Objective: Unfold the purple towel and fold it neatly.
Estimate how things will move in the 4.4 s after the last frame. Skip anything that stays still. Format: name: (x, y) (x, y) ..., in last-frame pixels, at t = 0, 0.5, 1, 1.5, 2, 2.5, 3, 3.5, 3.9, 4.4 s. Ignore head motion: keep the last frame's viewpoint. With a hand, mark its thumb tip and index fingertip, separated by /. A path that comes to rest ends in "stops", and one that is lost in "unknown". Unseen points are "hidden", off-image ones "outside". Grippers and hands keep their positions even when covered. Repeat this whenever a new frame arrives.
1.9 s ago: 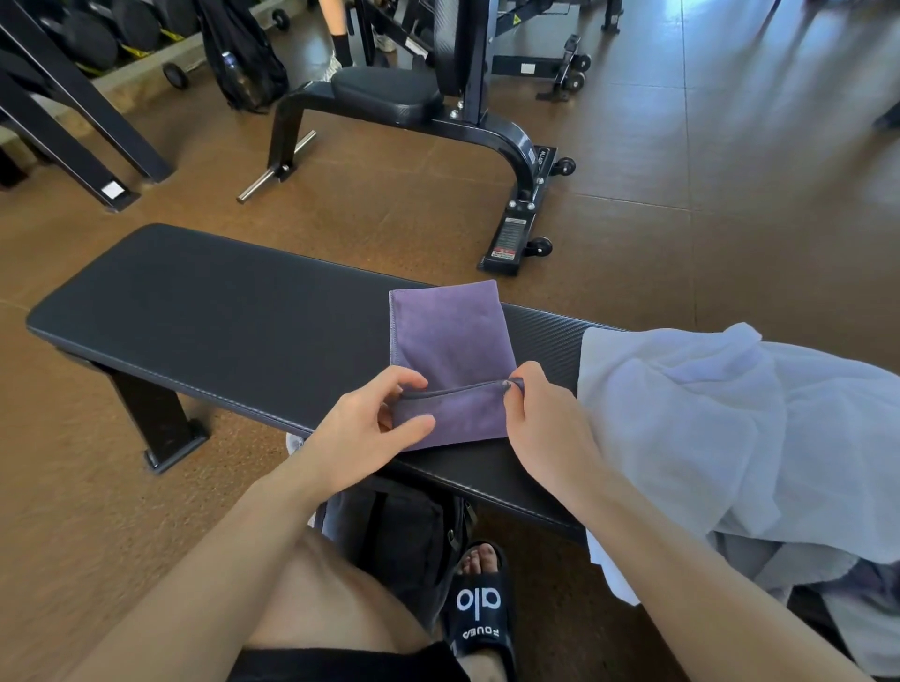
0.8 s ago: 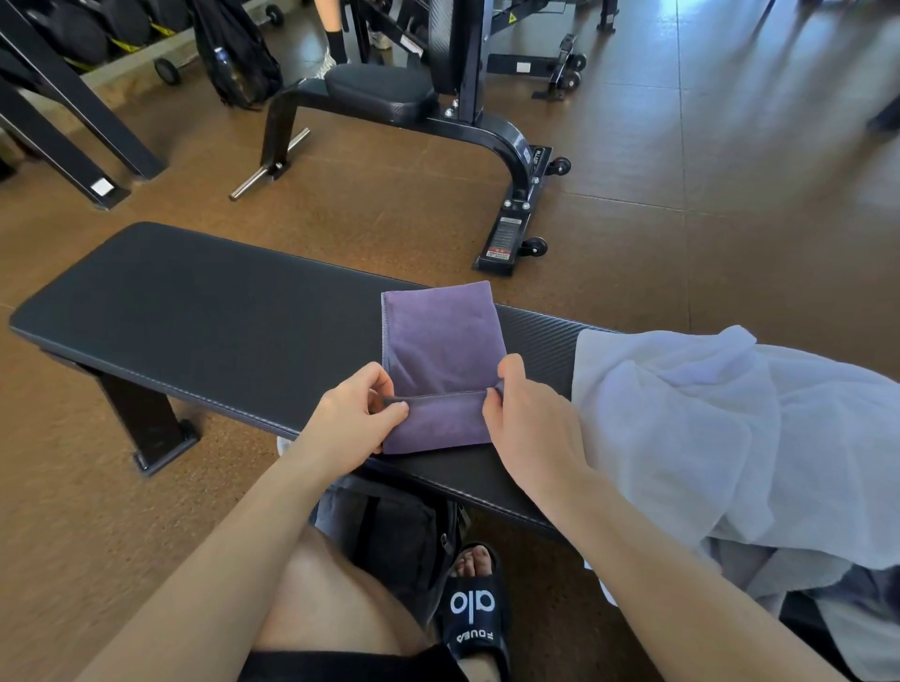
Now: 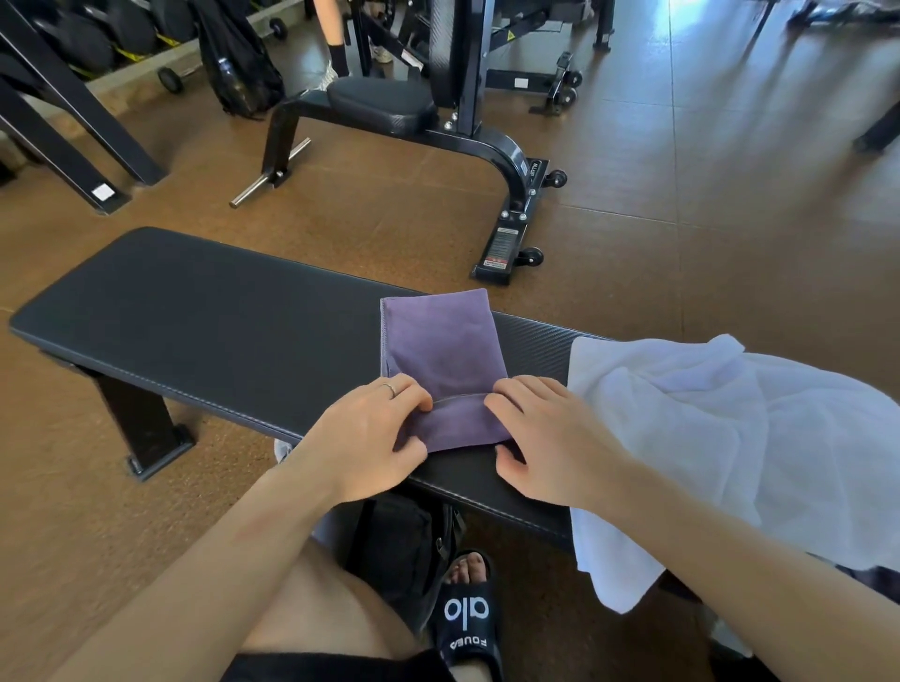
purple towel: (443, 373) (445, 381) (442, 383) (440, 381) (443, 380) (445, 393) (441, 390) (442, 408) (431, 428) (398, 429)
left hand: (413, 436)/(426, 413) (420, 446)/(423, 426) (397, 386)/(390, 391) (398, 393)/(397, 377) (406, 450)/(415, 400) (388, 386)/(392, 378) (391, 364)/(380, 361) (391, 383)/(380, 396) (386, 405)/(377, 411) (354, 399)/(343, 392)
right hand: (498, 440)/(495, 419) (503, 404)/(503, 410) (494, 364)/(508, 365) (494, 372)/(499, 364) (498, 422)/(483, 385) (503, 377)/(494, 372) (496, 354)/(497, 357) (496, 374)/(494, 378) (491, 384)/(490, 385) (453, 399)/(440, 360)

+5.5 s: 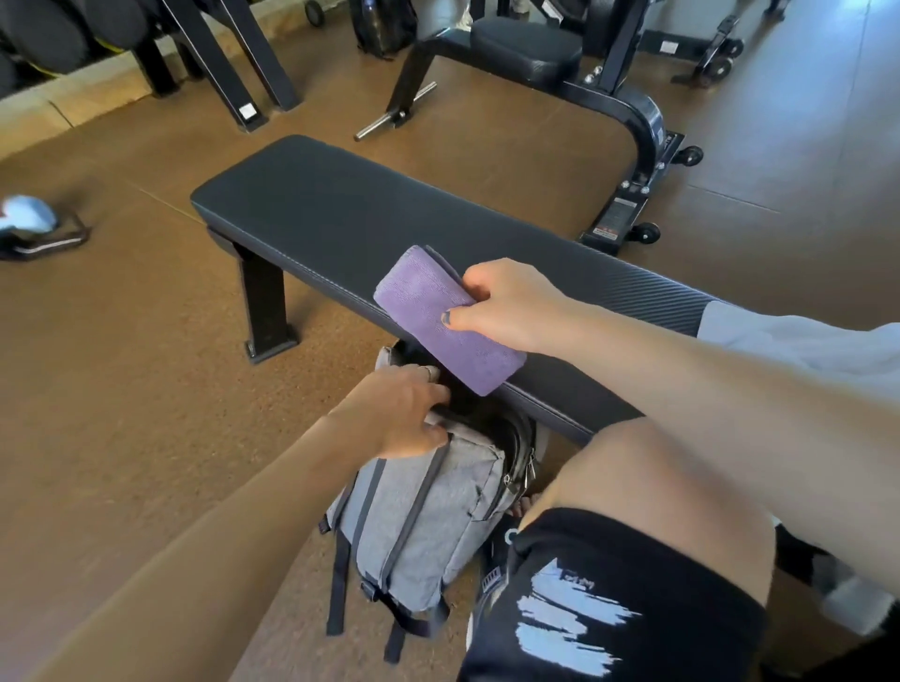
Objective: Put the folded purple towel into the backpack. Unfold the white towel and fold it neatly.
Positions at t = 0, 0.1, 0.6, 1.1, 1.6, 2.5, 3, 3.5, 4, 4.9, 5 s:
purple towel: (444, 321) (422, 325) (328, 431) hidden hidden hidden hidden hidden hidden hidden hidden
gray backpack: (426, 492) (418, 498) (381, 512) (385, 496) (400, 406) stops
white towel: (780, 342) (780, 342) (780, 342) (780, 342) (780, 342) (780, 342) (731, 427) (641, 377) (582, 324) (556, 388) (552, 378)
left hand: (448, 418)/(446, 394) (429, 435)/(420, 428) (324, 548)/(322, 540) (327, 541)/(322, 535) (413, 412)/(423, 398) (775, 404)/(754, 417) (828, 449)/(817, 446) (659, 250)/(685, 246) (485, 187)/(495, 178) (390, 212)/(391, 218) (383, 208)/(379, 226)
right hand: (446, 316)/(484, 310) (426, 320)/(457, 318) (343, 459)/(360, 439) (372, 490)/(375, 484) (492, 278)/(486, 299) (856, 341)/(821, 326) (885, 385)/(849, 379) (766, 401)/(757, 329) (711, 321)/(696, 313) (553, 287)/(556, 286) (559, 248)/(562, 237)

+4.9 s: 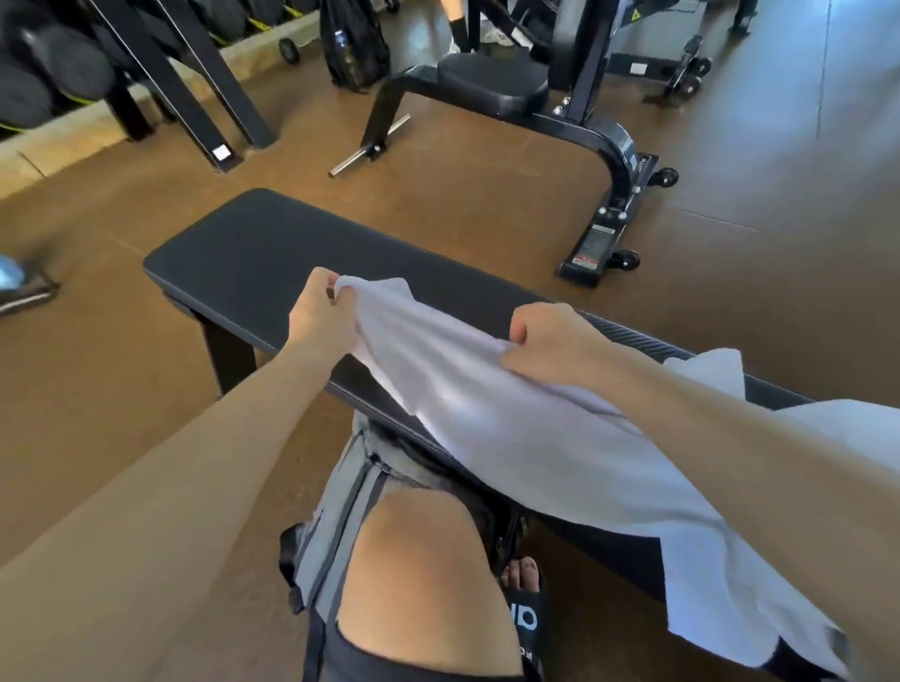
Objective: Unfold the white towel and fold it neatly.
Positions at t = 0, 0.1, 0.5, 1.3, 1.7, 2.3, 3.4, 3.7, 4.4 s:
white towel: (541, 436) (534, 421) (539, 426) (479, 415) (483, 400) (470, 395) (454, 350) (463, 339) (478, 361)
left hand: (342, 283)/(344, 288) (335, 278)/(334, 295) (327, 341)/(329, 339) (309, 310)/(320, 303) (334, 305)/(319, 268) (316, 301)/(311, 280) (620, 418)/(606, 421) (588, 379)/(593, 389) (626, 483)/(603, 466)
right hand: (520, 355)/(523, 352) (524, 312)/(527, 299) (483, 350)/(489, 333) (412, 265)/(410, 269) (415, 270)/(411, 254) (390, 283)/(384, 257) (637, 334)/(639, 332) (638, 317)/(636, 327) (712, 362)/(721, 358)

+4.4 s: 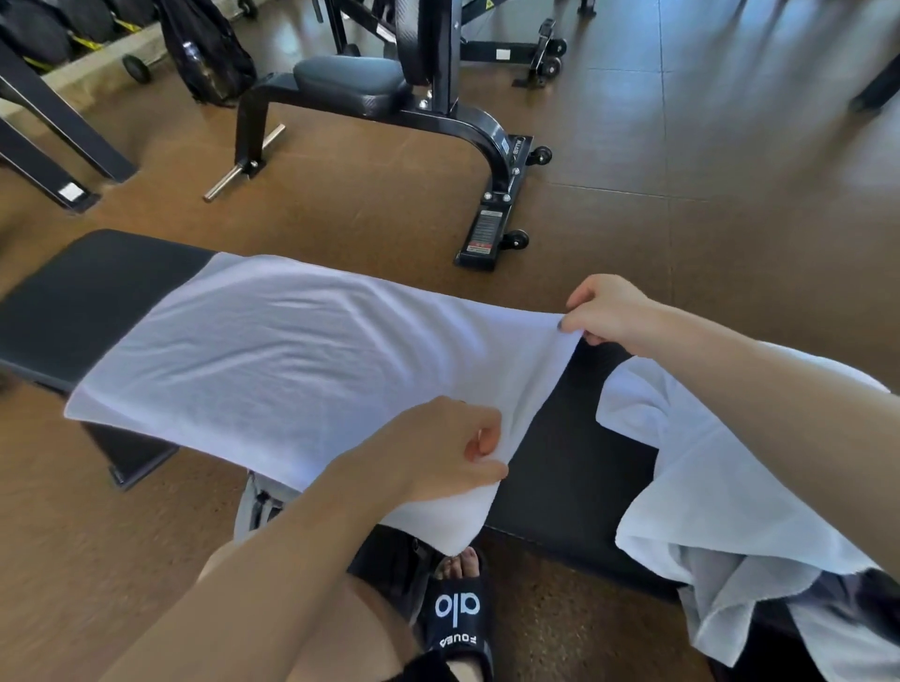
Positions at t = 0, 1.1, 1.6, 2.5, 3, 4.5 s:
white towel: (337, 377) (345, 373) (350, 376) (346, 381) (345, 383) (359, 389)
left hand: (500, 461)/(477, 451) (496, 449)/(488, 468) (504, 538)/(499, 480) (487, 532)/(471, 507) (533, 479)/(530, 374) (567, 481)/(560, 371)
right hand: (568, 329)/(580, 322) (566, 349)/(564, 326) (586, 410)/(588, 349) (547, 462)/(562, 417) (564, 355)/(559, 327) (602, 316)/(586, 314)

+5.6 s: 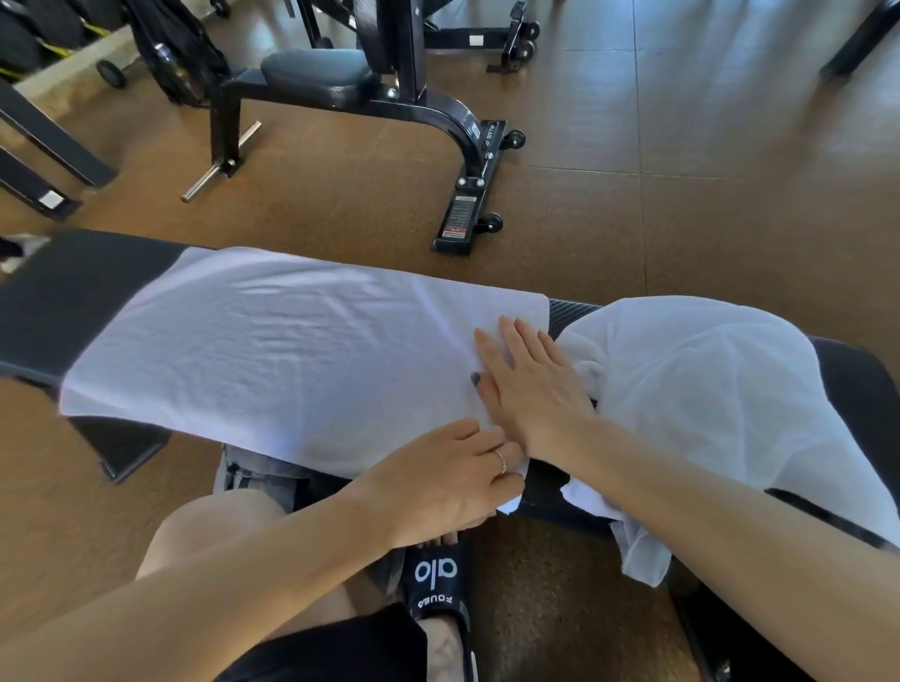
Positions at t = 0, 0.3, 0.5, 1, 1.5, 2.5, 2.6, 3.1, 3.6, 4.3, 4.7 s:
white towel: (323, 366) (319, 369) (321, 369) (335, 381) (335, 381) (335, 381) (335, 381) (335, 381) (324, 364) (331, 370) (354, 377)
left hand: (487, 499)/(499, 473) (475, 508)/(502, 496) (487, 502)/(499, 476) (324, 329)/(319, 295) (228, 275)/(214, 254) (246, 240)/(241, 228) (286, 250)/(295, 243) (404, 296)/(410, 265) (539, 484)/(501, 416) (519, 507)/(501, 487) (558, 482)/(558, 481)
right hand: (479, 369)/(482, 323) (476, 374)/(478, 325) (471, 380)/(471, 333) (344, 339)/(349, 302) (297, 310)/(308, 286) (296, 307)/(304, 284) (300, 301)/(305, 278) (464, 295)/(470, 273) (531, 295)/(549, 294) (558, 302)/(563, 305) (606, 266)/(611, 247)

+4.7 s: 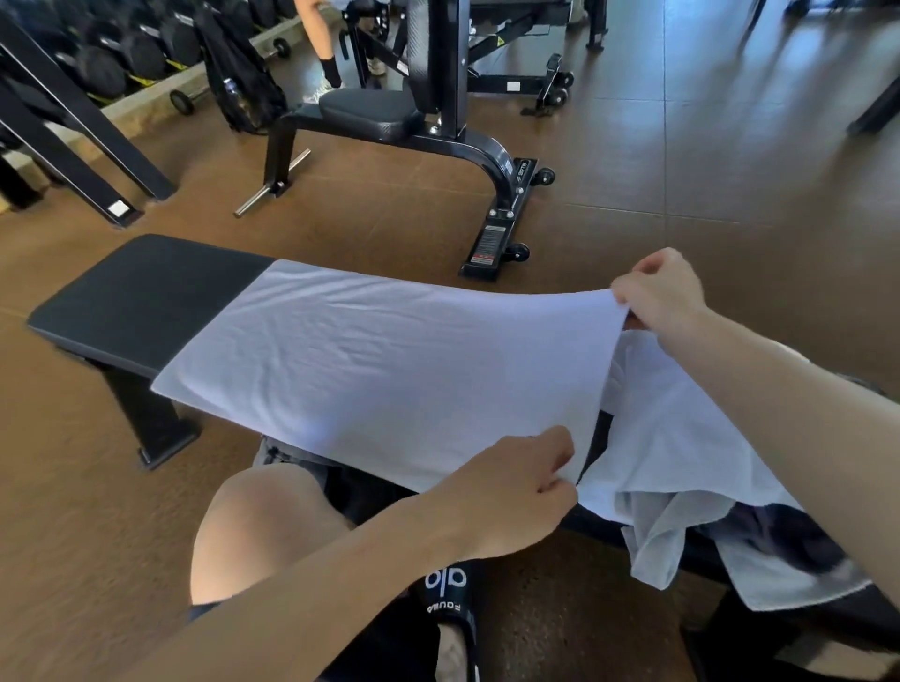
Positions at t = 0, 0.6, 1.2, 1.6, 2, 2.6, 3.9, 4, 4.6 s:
white towel: (394, 373) (366, 360) (351, 381) (346, 383) (336, 361) (345, 386) (420, 332) (414, 324) (403, 317)
left hand: (574, 474)/(574, 473) (260, 338)/(260, 361) (190, 383)/(202, 390) (180, 371)/(185, 379) (196, 308)/(196, 320) (283, 250)/(268, 258) (370, 133)/(369, 146) (349, 123)/(349, 136) (283, 137)/(286, 142)
right hand: (627, 291)/(632, 275) (396, 205)/(399, 192) (300, 260)/(293, 263) (308, 263)/(301, 269) (306, 255)/(301, 258) (308, 276)/(283, 275) (501, 271)/(531, 298) (516, 281)/(541, 310) (566, 276)/(579, 291)

